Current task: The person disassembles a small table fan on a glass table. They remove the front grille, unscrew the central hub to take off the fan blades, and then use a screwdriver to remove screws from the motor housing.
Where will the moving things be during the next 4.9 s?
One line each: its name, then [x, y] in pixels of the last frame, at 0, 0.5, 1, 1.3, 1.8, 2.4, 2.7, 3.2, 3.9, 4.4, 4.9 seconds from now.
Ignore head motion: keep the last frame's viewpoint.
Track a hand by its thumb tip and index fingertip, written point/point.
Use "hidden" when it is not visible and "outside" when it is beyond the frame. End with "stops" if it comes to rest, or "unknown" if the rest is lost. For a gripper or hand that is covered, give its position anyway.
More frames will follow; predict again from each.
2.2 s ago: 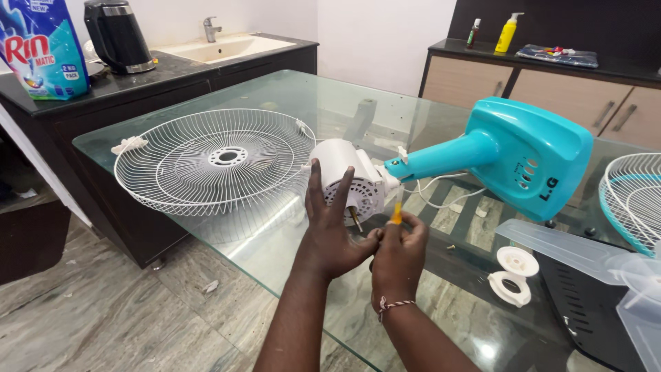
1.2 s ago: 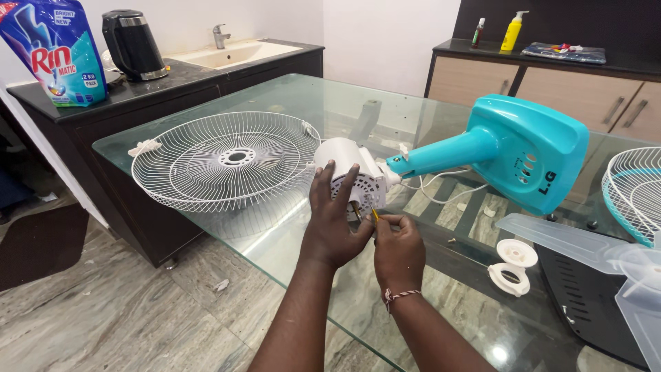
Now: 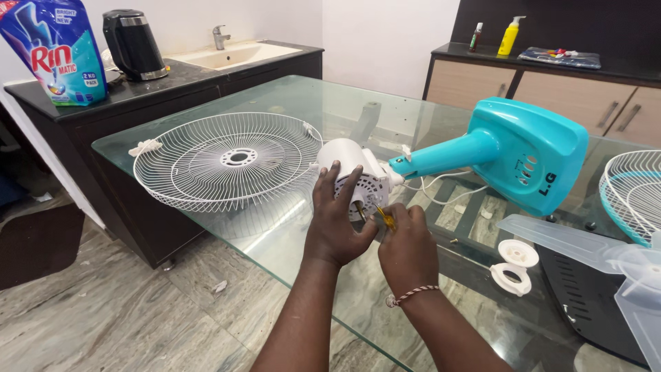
yellow-handled screwdriver: [387, 217] [399, 202] [394, 198] [391, 197] [393, 197] [393, 196] [394, 197] [409, 196] [449, 218] [435, 195] [389, 220]
left hand: [372, 221]/[359, 168] [376, 219]/[360, 167] [373, 218]/[360, 167] [371, 217]/[357, 165] [372, 212]/[357, 166] [373, 209]/[357, 167] [371, 209]/[357, 166] [371, 201]/[351, 163] [363, 197]/[341, 163] [327, 185]/[319, 168] [358, 217]/[320, 172]
right hand: [388, 227]/[390, 214] [381, 198]/[379, 210] [373, 193]/[367, 193] [374, 186]/[365, 190] [375, 185]/[365, 191] [374, 189]/[367, 192] [375, 189]/[366, 189] [390, 206]/[399, 214] [448, 230]/[455, 224] [435, 204]/[431, 201] [390, 229]/[392, 221]

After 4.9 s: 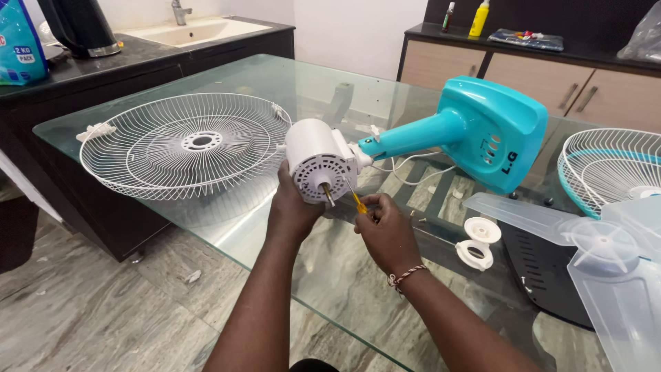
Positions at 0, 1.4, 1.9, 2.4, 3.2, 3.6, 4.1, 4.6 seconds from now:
yellow-handled screwdriver: [359, 204] [343, 214] [342, 211] [340, 211] [337, 211] [331, 204] [336, 202] [341, 200]
left hand: [328, 202]/[287, 156] [326, 196]/[304, 151] stops
right hand: [360, 213]/[362, 205] [346, 223]/[352, 209] [343, 220]/[349, 206] [339, 218]/[346, 205] [329, 211]/[349, 194] [329, 205]/[338, 201] [335, 207]/[339, 196] [342, 206]/[337, 181]

